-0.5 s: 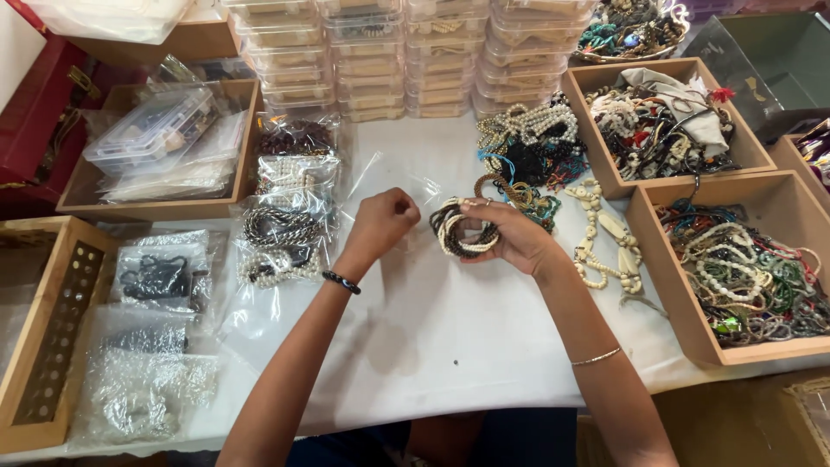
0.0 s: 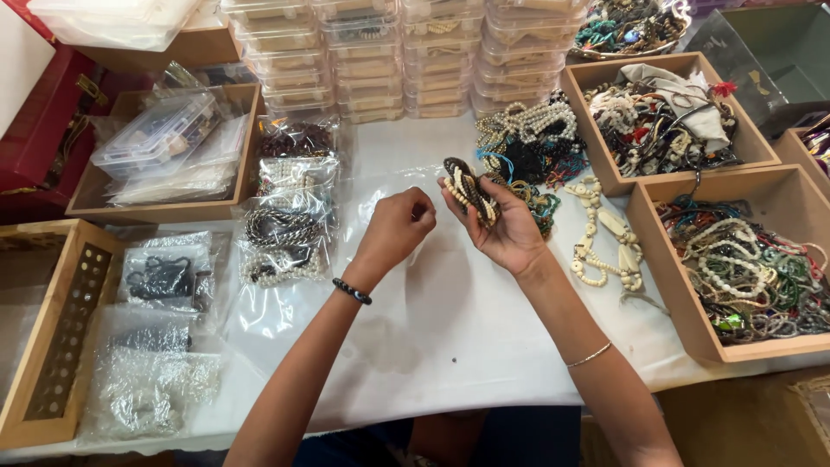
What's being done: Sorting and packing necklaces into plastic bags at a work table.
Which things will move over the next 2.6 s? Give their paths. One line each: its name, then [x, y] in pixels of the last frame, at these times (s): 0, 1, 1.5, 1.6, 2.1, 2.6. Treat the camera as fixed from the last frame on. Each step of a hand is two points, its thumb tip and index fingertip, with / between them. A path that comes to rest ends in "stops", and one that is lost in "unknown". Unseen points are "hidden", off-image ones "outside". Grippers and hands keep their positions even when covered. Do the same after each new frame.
coiled bundle of cream and dark bead necklaces: [469, 192] [454, 226] [444, 198] [441, 203] [449, 202] [420, 155]
clear plastic bag: [397, 205] [387, 218] [399, 172] [402, 162] [438, 198] [422, 162]
left hand: [429, 216]/[426, 211] [412, 210]/[412, 214] [429, 215]/[423, 208] [429, 212]/[424, 206] [397, 194]/[343, 165] [362, 214]/[386, 171]
right hand: [487, 177]/[455, 172] [454, 217]/[441, 210] [461, 183]/[438, 183] [467, 176]/[436, 184] [432, 196]/[432, 182] [406, 162]/[388, 132]

